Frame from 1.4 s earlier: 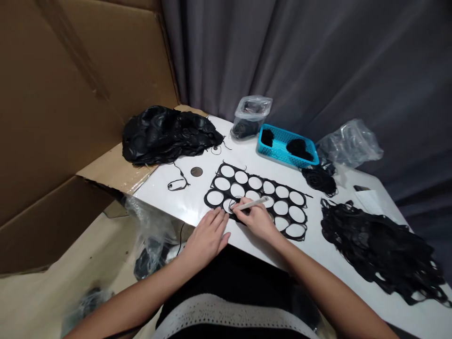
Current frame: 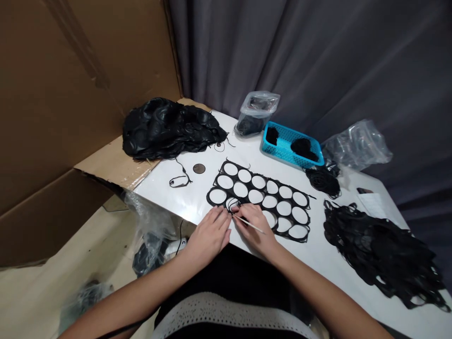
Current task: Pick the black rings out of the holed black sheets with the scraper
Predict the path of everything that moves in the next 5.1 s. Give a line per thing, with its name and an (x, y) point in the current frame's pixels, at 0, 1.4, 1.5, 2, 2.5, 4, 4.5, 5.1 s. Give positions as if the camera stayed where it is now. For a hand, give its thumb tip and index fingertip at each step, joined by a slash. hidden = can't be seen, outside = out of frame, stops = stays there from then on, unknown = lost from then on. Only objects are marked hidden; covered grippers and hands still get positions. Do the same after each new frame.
white flat scraper: (250, 224) (233, 207) (244, 201) (305, 164) (356, 150) (358, 149) (350, 143) (330, 135)
bunch of thin black rings: (232, 205) (213, 198) (213, 197) (274, 162) (313, 161) (311, 145) (308, 144) (304, 147)
left hand: (230, 228)/(234, 216) (217, 226)/(221, 212) (217, 225)/(220, 212) (216, 217)/(218, 212) (307, 171)/(321, 145) (309, 131)/(306, 128) (308, 131)/(302, 129) (288, 125)/(288, 124)
right hand: (235, 217)/(235, 222) (219, 207)/(219, 213) (218, 210)/(216, 213) (276, 160)/(282, 169) (328, 157)/(333, 166) (322, 150)/(329, 157) (328, 144)/(332, 153) (308, 141)/(311, 142)

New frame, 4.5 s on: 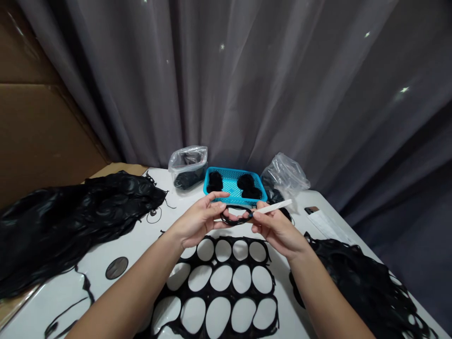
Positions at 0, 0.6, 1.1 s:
white flat scraper: (273, 207) (266, 178) (267, 179)
bunch of thin black rings: (237, 216) (251, 193) (253, 195)
left hand: (229, 205)/(229, 196) (211, 200)/(215, 192) (202, 225)/(204, 220)
right hand: (253, 215)/(264, 218) (252, 187)/(254, 188) (258, 190)/(258, 190)

